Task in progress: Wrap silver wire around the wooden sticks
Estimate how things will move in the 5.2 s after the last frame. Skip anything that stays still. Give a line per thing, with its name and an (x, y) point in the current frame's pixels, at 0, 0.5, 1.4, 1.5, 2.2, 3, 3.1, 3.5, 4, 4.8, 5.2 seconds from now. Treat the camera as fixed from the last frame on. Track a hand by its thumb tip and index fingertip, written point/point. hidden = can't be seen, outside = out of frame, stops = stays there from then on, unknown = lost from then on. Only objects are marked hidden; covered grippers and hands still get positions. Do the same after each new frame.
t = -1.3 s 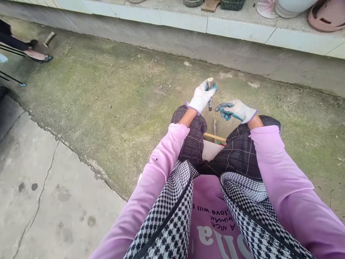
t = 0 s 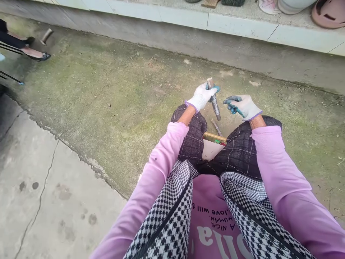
wooden stick wrapped in silver wire: (214, 100) (218, 87) (217, 88) (214, 87) (218, 106) (213, 96) (214, 98) (220, 91) (210, 95) (205, 85) (207, 87)
left hand: (220, 87)/(215, 88) (207, 69)/(208, 74) (204, 67)/(208, 73) (205, 70)/(208, 73) (224, 89)/(218, 91) (216, 86)/(213, 87) (216, 85)/(213, 87) (205, 74)/(207, 77) (216, 85)/(214, 84) (183, 67)/(193, 70) (185, 70)/(195, 69)
right hand: (222, 104)/(224, 104) (214, 111)/(213, 110) (213, 108)/(215, 107) (212, 112)/(212, 110) (227, 98)/(230, 99) (221, 102)/(224, 102) (225, 100)/(228, 100) (216, 104)/(218, 105) (219, 101)/(222, 102) (214, 109)/(215, 108) (228, 97)/(227, 96)

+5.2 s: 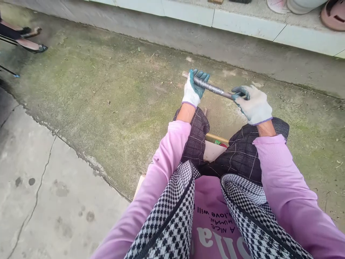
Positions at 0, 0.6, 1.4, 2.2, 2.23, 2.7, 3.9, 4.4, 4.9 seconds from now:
wooden stick wrapped in silver wire: (211, 87) (223, 74) (232, 119) (238, 112) (238, 111) (231, 101) (248, 76) (244, 78) (248, 78)
left hand: (189, 68)/(199, 68) (230, 81)/(230, 88) (217, 111)/(219, 112) (221, 108)/(225, 109) (222, 108)/(226, 108) (228, 103)/(230, 104) (223, 107)/(226, 100) (223, 101)/(224, 101) (219, 93)/(219, 93)
right hand: (233, 98)/(231, 97) (227, 91)/(231, 96) (239, 123)/(239, 121) (254, 120)/(256, 116) (254, 120)/(255, 115) (238, 117)/(239, 114) (243, 95)/(246, 96) (239, 98)/(244, 97) (243, 96)/(247, 96)

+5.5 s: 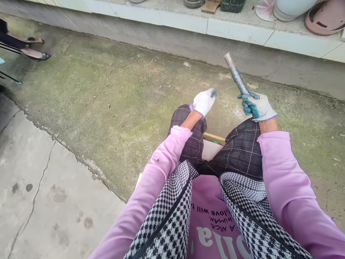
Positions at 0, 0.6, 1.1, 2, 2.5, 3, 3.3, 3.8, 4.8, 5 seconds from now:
wooden stick wrapped in silver wire: (238, 79) (233, 84) (233, 84) (230, 81) (230, 81) (229, 81) (237, 77) (237, 79) (228, 91) (228, 92)
left hand: (213, 95)/(214, 95) (214, 102)/(214, 104) (215, 105)/(216, 107) (219, 105)/(223, 101) (218, 101)/(220, 99) (222, 105)/(225, 101) (220, 103)/(222, 102) (216, 99)/(216, 97) (218, 103)/(220, 102) (219, 102)/(220, 103)
right hand: (237, 98)/(241, 98) (232, 102)/(239, 101) (231, 102)/(239, 100) (229, 100)/(237, 99) (230, 100)/(237, 100) (229, 102)/(238, 100) (235, 97)/(243, 97) (235, 98)/(241, 97) (229, 102)/(234, 103) (231, 104)/(233, 105)

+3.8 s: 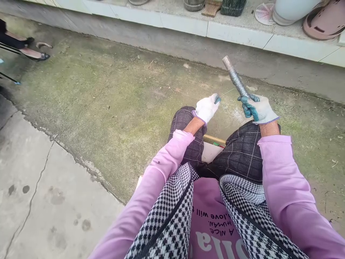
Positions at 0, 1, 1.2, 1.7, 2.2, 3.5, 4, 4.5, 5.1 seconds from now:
wooden stick wrapped in silver wire: (237, 82) (228, 93) (228, 94) (235, 88) (228, 118) (229, 121) (227, 86) (226, 108) (232, 94)
left hand: (216, 101)/(216, 99) (218, 105)/(220, 104) (219, 104)/(220, 105) (214, 109)/(215, 112) (211, 100)/(212, 104) (213, 104)/(214, 107) (216, 112)/(219, 113) (213, 109)/(215, 111) (215, 107)/(218, 107)
right hand: (235, 100)/(240, 100) (229, 104)/(234, 105) (231, 106)/(233, 107) (239, 102)/(240, 102) (236, 125)/(239, 122) (233, 120)/(234, 117) (232, 106)/(230, 104) (232, 115)/(233, 116) unknown

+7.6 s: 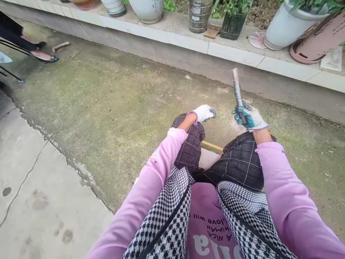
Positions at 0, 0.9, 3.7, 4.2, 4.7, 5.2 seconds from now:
wooden stick wrapped in silver wire: (238, 94) (226, 110) (264, 89) (231, 111) (225, 122) (215, 104)
left hand: (215, 120)/(215, 118) (213, 116)/(213, 119) (213, 120)/(217, 121) (214, 107)/(215, 108) (203, 99)/(205, 100) (207, 122)/(207, 124)
right hand: (234, 110)/(237, 108) (234, 118)/(232, 115) (246, 103)/(254, 101) (237, 121)/(237, 119) (229, 132)/(228, 128) (221, 114)/(220, 112)

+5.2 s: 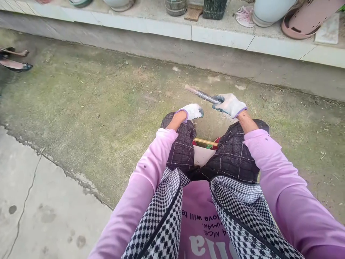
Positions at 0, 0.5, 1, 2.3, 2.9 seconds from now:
wooden stick wrapped in silver wire: (205, 96) (211, 106) (218, 118) (219, 121) (223, 65)
left hand: (199, 116)/(199, 119) (201, 110)/(200, 112) (203, 106)/(204, 104) (204, 109)/(205, 109) (206, 113)/(208, 113)

